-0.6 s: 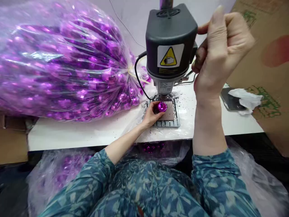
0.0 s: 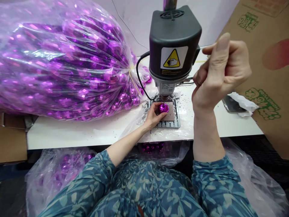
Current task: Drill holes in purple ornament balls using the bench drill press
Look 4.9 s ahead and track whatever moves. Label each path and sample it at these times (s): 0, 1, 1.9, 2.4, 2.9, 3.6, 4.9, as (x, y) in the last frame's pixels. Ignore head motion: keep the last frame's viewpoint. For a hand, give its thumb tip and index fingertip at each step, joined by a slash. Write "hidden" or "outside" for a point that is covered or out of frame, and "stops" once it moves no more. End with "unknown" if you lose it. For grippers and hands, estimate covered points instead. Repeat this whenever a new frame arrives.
drill press feed lever: (193, 78) (190, 88) (193, 77) (193, 77) (192, 78) (193, 78) (190, 85)
purple ornament ball: hidden hidden hidden hidden (154, 108) (162, 107) (164, 108)
right hand: (230, 36)/(204, 54) (206, 100)/(195, 95) (229, 40)/(203, 58) (228, 42)/(204, 58) (229, 41)/(204, 59) (230, 41)/(202, 59) (205, 98)/(196, 94)

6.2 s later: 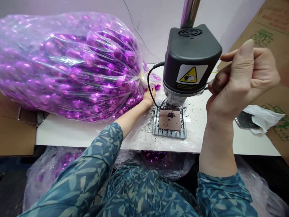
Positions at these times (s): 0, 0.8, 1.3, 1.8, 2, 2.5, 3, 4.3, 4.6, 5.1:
drill press feed lever: (209, 87) (210, 89) (208, 89) (208, 90) (208, 91) (209, 91) (206, 96) (208, 89) (208, 86) (209, 86)
purple ornament ball: (157, 87) (155, 104) (159, 121) (165, 121) (167, 119) (172, 120) (175, 121) (166, 142) hidden hidden
right hand: (257, 36)/(222, 61) (257, 44)/(219, 62) (250, 39)/(222, 62) (258, 45)/(222, 63) (255, 48)/(221, 63) (253, 50)/(221, 65) (256, 70)/(219, 81) (271, 29)/(224, 60) (265, 34)/(222, 60) (250, 41)/(221, 60)

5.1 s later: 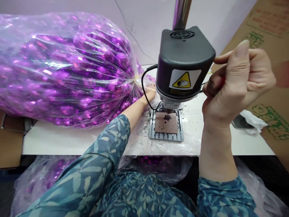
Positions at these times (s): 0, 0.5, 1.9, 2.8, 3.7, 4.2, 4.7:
drill press feed lever: (203, 90) (203, 91) (205, 95) (205, 96) (200, 103) (197, 104) (202, 103)
purple ornament ball: hidden hidden (155, 122) (164, 119) stops
right hand: (244, 44)/(215, 64) (248, 42)/(215, 64) (280, 44)/(215, 65) unknown

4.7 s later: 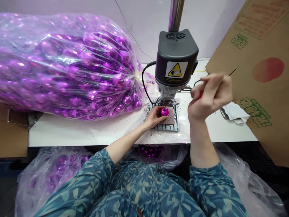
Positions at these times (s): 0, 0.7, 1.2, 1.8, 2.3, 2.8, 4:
drill press feed lever: (192, 90) (193, 80) (193, 80) (194, 80) (192, 80) (192, 81) (189, 89)
purple ornament ball: hidden hidden hidden (146, 101) (153, 108) (160, 107) (165, 112)
left hand: (167, 116)/(163, 108) (147, 105)/(152, 103) unknown
right hand: (216, 77)/(197, 83) (223, 34)/(200, 59) (223, 39)/(200, 61) (225, 37)/(201, 61) (228, 34)/(202, 60) (236, 43)/(201, 61) (213, 81)/(197, 89)

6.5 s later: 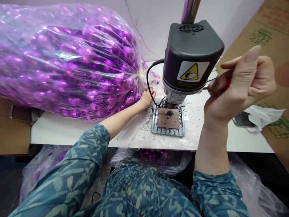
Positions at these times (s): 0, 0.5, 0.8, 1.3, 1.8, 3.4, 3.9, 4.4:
drill press feed lever: (208, 88) (207, 88) (208, 89) (207, 89) (205, 95) (207, 89) stops
purple ornament ball: hidden (152, 112) (161, 112) (168, 116) (169, 115) (150, 160) hidden hidden
left hand: (156, 95)/(158, 94) (152, 114)/(152, 106) (162, 113)/(160, 107) (169, 121)/(167, 110) (171, 120)/(168, 110) (154, 161)/(157, 153) unknown
right hand: (255, 51)/(219, 68) (253, 52)/(220, 68) (258, 53)/(220, 71) (259, 52)/(220, 71) (251, 79)/(216, 89) (254, 50)/(217, 67) (258, 52)/(217, 69) (258, 55)/(217, 70)

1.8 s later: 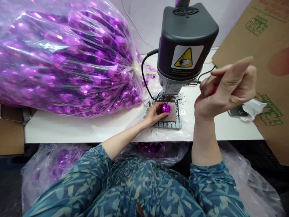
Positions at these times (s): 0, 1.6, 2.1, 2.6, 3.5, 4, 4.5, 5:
drill press feed lever: (200, 83) (203, 77) (203, 76) (203, 76) (204, 79) (203, 79) (204, 78) (200, 83)
purple ornament ball: (166, 108) (149, 152) hidden hidden hidden hidden hidden hidden
purple ornament ball: hidden hidden hidden hidden (161, 105) (165, 108) stops
left hand: (168, 113)/(165, 104) (153, 152)/(156, 145) unknown
right hand: (246, 62)/(211, 77) (250, 31)/(213, 53) (254, 32)/(213, 55) (254, 36)/(213, 56) (256, 38)/(213, 59) (255, 39)/(213, 59) (253, 40)/(213, 60) (237, 76)/(208, 84)

